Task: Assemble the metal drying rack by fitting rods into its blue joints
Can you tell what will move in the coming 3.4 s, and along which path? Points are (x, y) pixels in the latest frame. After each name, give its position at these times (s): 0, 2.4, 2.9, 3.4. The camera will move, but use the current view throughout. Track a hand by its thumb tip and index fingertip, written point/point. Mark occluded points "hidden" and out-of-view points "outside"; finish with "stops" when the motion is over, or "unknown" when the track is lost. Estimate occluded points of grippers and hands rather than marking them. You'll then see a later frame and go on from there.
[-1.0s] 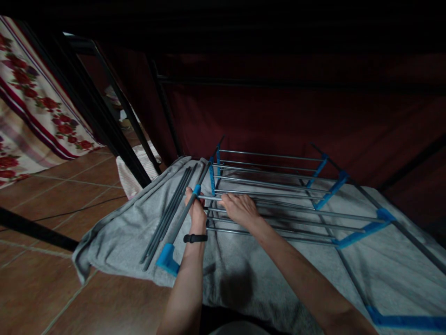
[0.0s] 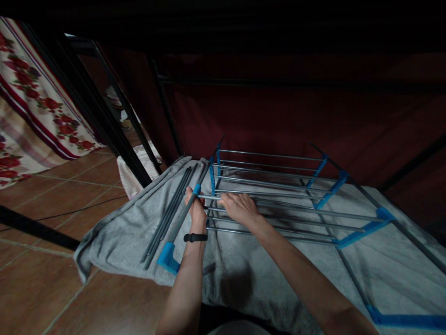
metal drying rack with blue joints: (273, 208) (267, 205) (265, 208) (260, 209)
left hand: (188, 185)/(198, 196) (276, 241)/(281, 232) (291, 236)/(289, 234) (299, 236)/(295, 235)

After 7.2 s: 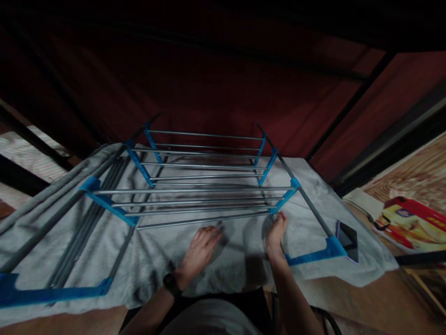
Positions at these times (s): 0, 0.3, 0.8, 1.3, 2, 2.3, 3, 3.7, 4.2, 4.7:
left hand: (213, 242)/(222, 237) (146, 248)/(144, 239) (134, 236)/(136, 225) (130, 238)/(132, 233) (135, 235)/(133, 230) (134, 233)/(134, 230) (137, 231)/(137, 230) (140, 234)/(140, 234) stops
right hand: (280, 217)/(278, 213) (225, 236)/(219, 232) (186, 227)/(181, 225) (152, 261)/(146, 252) (173, 226)/(168, 227) (171, 225)/(167, 227) (169, 225)/(168, 226) (166, 228)/(168, 228) stops

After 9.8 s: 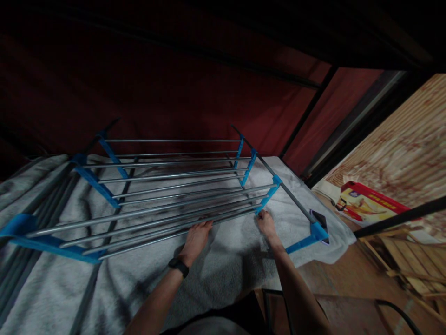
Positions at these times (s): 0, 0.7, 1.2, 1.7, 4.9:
left hand: (209, 228)/(214, 222) (206, 230)/(213, 225) (206, 230)/(213, 223) (206, 230)/(212, 224) (84, 252)/(48, 246)
right hand: (260, 218)/(257, 217) (259, 220)/(255, 219) (258, 219)/(255, 218) (259, 220)/(254, 216) (247, 228)/(249, 214)

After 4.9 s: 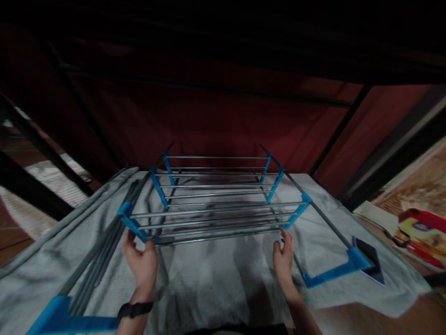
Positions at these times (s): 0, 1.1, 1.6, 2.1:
left hand: (151, 237)/(133, 228) (137, 215)/(142, 212) (138, 217)/(142, 214) unknown
right hand: (278, 242)/(280, 228) (178, 218)/(178, 218) stops

